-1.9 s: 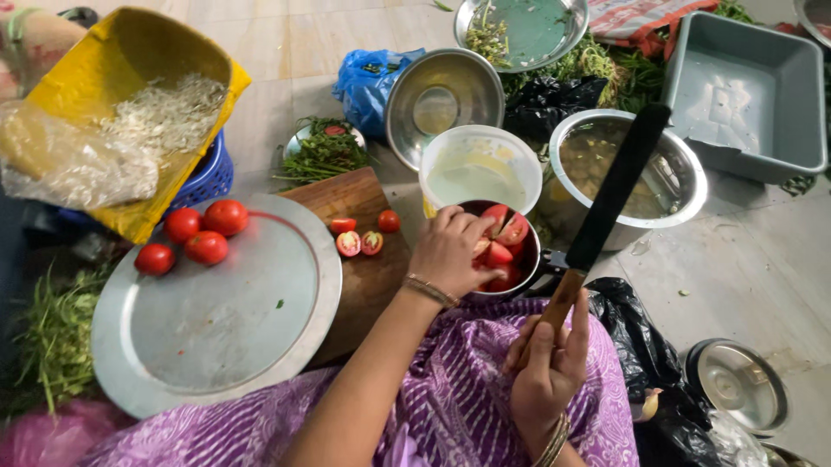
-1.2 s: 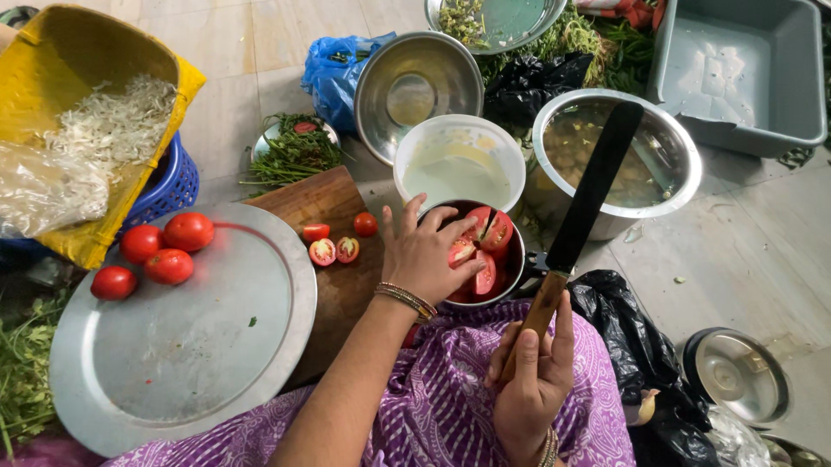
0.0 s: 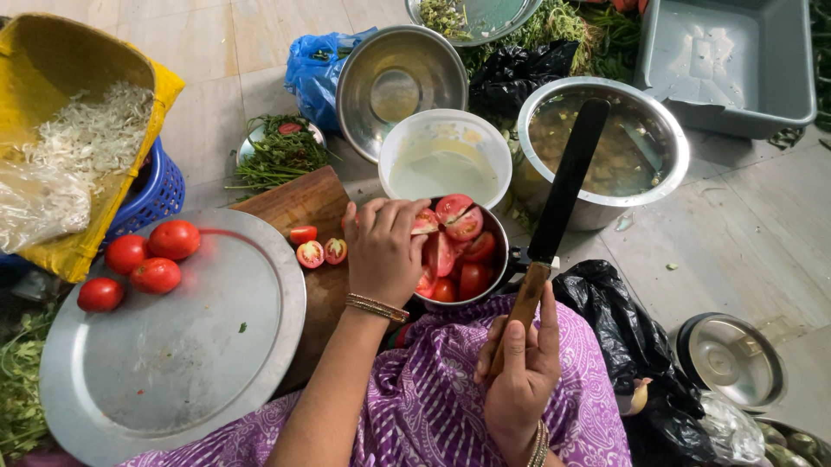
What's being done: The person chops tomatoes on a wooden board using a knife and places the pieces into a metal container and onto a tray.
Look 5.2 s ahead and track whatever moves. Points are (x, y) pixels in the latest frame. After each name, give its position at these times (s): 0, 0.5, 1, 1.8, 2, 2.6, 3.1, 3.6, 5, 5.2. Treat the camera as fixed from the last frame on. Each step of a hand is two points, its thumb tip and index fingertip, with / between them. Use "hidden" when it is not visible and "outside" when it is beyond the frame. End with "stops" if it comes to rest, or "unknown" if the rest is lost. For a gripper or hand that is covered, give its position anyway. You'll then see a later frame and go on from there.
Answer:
knife with wooden handle: (547, 240) (548, 238) (545, 238) (535, 236) (537, 238) (531, 238) (516, 238) (516, 239) (315, 260) (306, 276)
red tomato: (156, 275) (156, 275) (156, 275) (156, 275) (156, 275) (156, 275) (156, 275) (156, 275) (156, 272) (176, 262)
small tomato halves: (319, 245) (319, 245) (319, 245) (319, 245) (319, 245) (319, 245) (322, 242) (324, 240) (202, 349) (202, 349)
bunch of tomato wedges: (447, 223) (482, 196) (483, 223) (485, 238) (483, 242) (462, 237) stops
left hand: (425, 237)/(427, 204) (457, 215)/(474, 195) (481, 253)/(491, 220) (494, 253)/(486, 214) (492, 257)/(486, 229) (328, 215)/(337, 195) (357, 245)/(350, 221) (332, 255)/(334, 227) (186, 273)/(147, 266) (206, 264)/(151, 243)
right hand: (517, 324)/(547, 285) (516, 326)/(550, 285) (513, 324)/(545, 281) (508, 321)/(538, 281) (512, 322)/(540, 280) (508, 327)/(534, 286) (495, 323)/(523, 283) (495, 323)/(526, 284) (355, 333)/(350, 287) (325, 321)/(325, 279)

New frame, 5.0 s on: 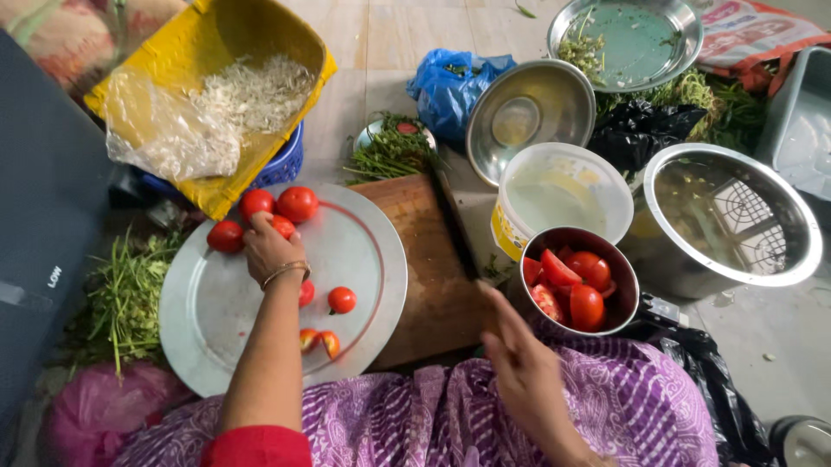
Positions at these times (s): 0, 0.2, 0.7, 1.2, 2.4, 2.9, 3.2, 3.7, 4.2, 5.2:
knife with wooden handle: (467, 259) (433, 271) (454, 272) (455, 276) (451, 273) (449, 296) (464, 341) (486, 243) (454, 260) (433, 238)
red tomato: (279, 230) (314, 227) (424, 239) (431, 240) (434, 241) (432, 240) (434, 243) (437, 234) (421, 234) (422, 231)
left hand: (300, 237)/(271, 222) (332, 234)/(298, 203) (421, 254)/(421, 219) (428, 255)/(421, 220) (430, 257)/(425, 219) (428, 254)/(421, 215) (419, 255)/(426, 220) (445, 242)/(434, 205) (423, 248)/(414, 213) (417, 246)/(418, 218)
right hand: (491, 340)/(498, 294) (442, 318)/(449, 279) (462, 320)/(469, 282) (461, 328)/(466, 291) (457, 327)/(461, 284) (451, 343)/(457, 299) (486, 410)/(481, 354) (485, 307)/(501, 262) (463, 317)/(472, 273) (442, 285)/(442, 243)

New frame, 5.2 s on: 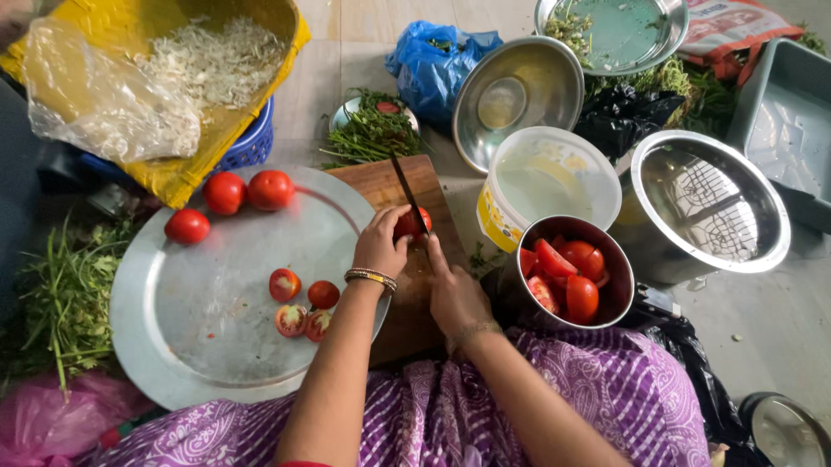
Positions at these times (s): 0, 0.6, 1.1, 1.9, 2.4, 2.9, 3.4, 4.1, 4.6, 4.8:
knife with wooden handle: (423, 230) (414, 235) (429, 272) (470, 239) (478, 251) (623, 221) outside (785, 263) (775, 266) (764, 262)
red tomato: (413, 223) (414, 222) (418, 226) (434, 225) (437, 230) (578, 210) (654, 285) (644, 244) (599, 255) (595, 255)
left hand: (406, 238)/(406, 208) (410, 235)/(407, 205) (408, 236)/(404, 205) (437, 254)/(425, 195) (447, 242)/(436, 215) (559, 236)/(558, 199) (643, 308)/(635, 255) (631, 262)/(624, 236) (584, 259)/(587, 234) (586, 278)/(575, 238)
right hand: (434, 279)/(433, 235) (419, 278)/(423, 239) (434, 329)/(437, 281) (473, 314)/(491, 255) (473, 323)/(494, 268) (576, 319)/(627, 267) (760, 309)/(819, 295) (721, 307)/(771, 289) (718, 306)/(760, 287) (707, 303)/(750, 284)

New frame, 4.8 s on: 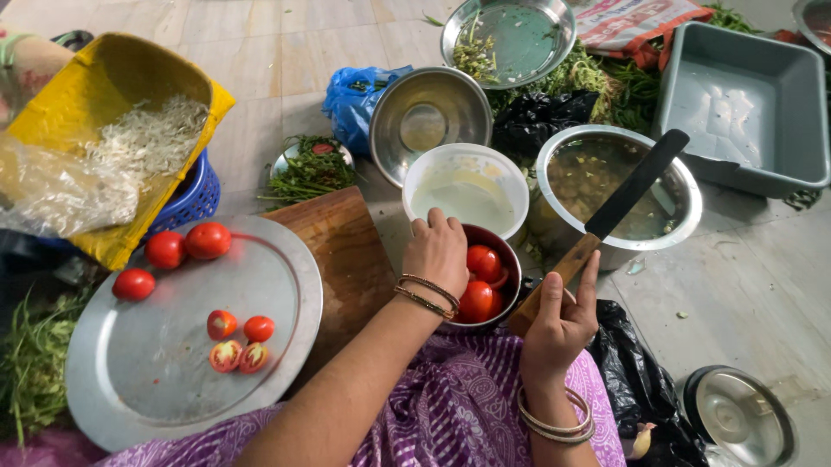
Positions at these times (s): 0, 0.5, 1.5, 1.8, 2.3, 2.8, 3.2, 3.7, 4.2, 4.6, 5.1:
knife with wooden handle: (597, 230) (576, 226) (299, 276) (337, 276) (347, 281) (345, 283) (340, 300) (332, 277) (369, 266) (331, 274) (324, 268)
red tomato: (448, 249) (235, 282) (177, 345) stops
red tomato: (134, 284) (134, 284) (136, 282) (158, 279) (332, 263) (334, 258) (326, 255) (328, 257) (329, 256) (319, 259) (317, 259)
left hand: (462, 271)/(445, 235) (262, 281)/(241, 270) (150, 279)/(108, 278) (170, 287)/(132, 276) (333, 279)/(321, 244) (334, 272)/(327, 249) (324, 264)/(317, 244) (324, 261)/(312, 247) (328, 267)/(308, 242) (320, 275)/(309, 243) (315, 276)/(311, 245)
right hand: (554, 276)/(595, 252) (530, 275)/(573, 248) (311, 340)/(314, 287) (337, 338)/(352, 285) (362, 329)/(369, 288) (359, 342)/(359, 298) (352, 346)/(353, 304) (339, 331)/(339, 285) (359, 311)/(376, 269) (337, 330)/(349, 280) (333, 319)/(334, 271)

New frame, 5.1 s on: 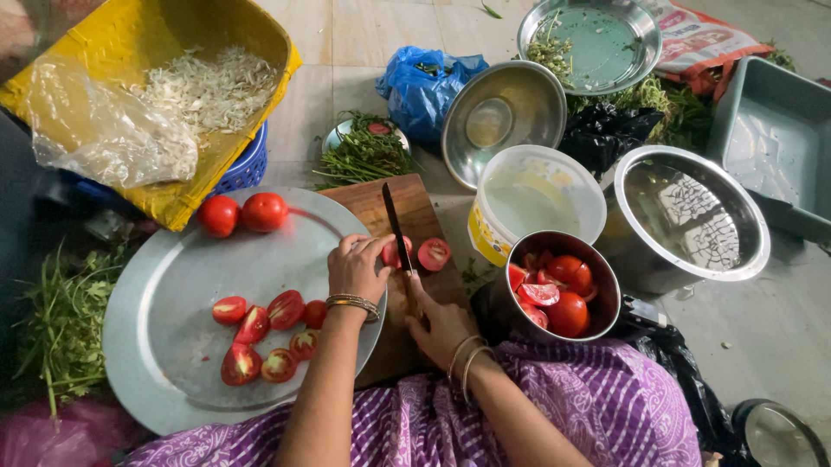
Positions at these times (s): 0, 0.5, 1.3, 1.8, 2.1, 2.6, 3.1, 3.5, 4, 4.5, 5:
knife with wooden handle: (406, 265) (405, 291) (446, 277) (450, 268) (432, 269) (419, 269) (424, 292) (442, 263) (434, 261) (424, 261) (433, 269)
red tomato: (397, 253) (391, 255) (339, 281) (310, 302) stops
red tomato: (264, 211) (264, 211) (264, 211) (264, 211) (264, 211) (264, 211) (264, 211) (264, 211) (264, 211) (296, 216) (400, 249)
left hand: (389, 271)/(392, 237) (391, 270)/(386, 238) (344, 279)/(339, 254) (439, 267)/(413, 231) (409, 263)/(408, 226) (404, 263)/(409, 243) (404, 264)/(403, 249) (428, 275)/(429, 250) (309, 249)/(287, 219) (314, 228)/(282, 197) (402, 270)/(389, 232)
right hand: (412, 319)/(416, 269) (413, 349)/(413, 296) (432, 338)/(454, 289) (436, 326)/(462, 278) (428, 329)/(446, 277) (418, 327)/(425, 276) (428, 351)/(437, 300) (431, 323)/(452, 278) (425, 319)/(447, 272) (418, 324)/(435, 276) (429, 330)/(448, 280)

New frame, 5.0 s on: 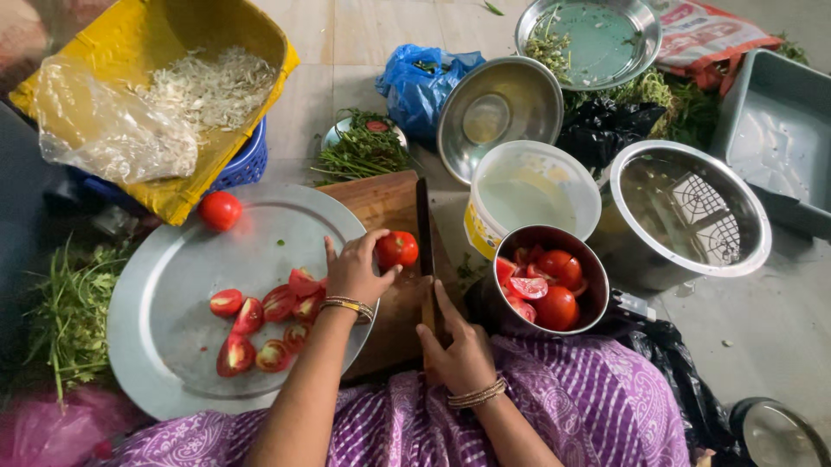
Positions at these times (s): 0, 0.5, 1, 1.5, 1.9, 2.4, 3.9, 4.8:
knife with wooden handle: (427, 269) (415, 277) (403, 283) (404, 299) (408, 295) (405, 275) (375, 270) (392, 313)
red tomato: (397, 249) (402, 249) (399, 248) (399, 250) (399, 245) (388, 249) (363, 248) (361, 254)
left hand: (399, 270)/(386, 233) (393, 266)/(385, 233) (399, 259)/(383, 229) (398, 257)/(379, 234) (389, 254)/(382, 228) (383, 262)/(385, 234) (356, 269)/(349, 232) (362, 275)/(343, 225)
right hand: (423, 329)/(443, 279) (418, 339)/(424, 283) (410, 349)/(410, 294) (412, 362)/(415, 309) (410, 357)/(416, 302) (404, 330)/(409, 281) (390, 331)/(381, 278) (412, 377)/(405, 319)

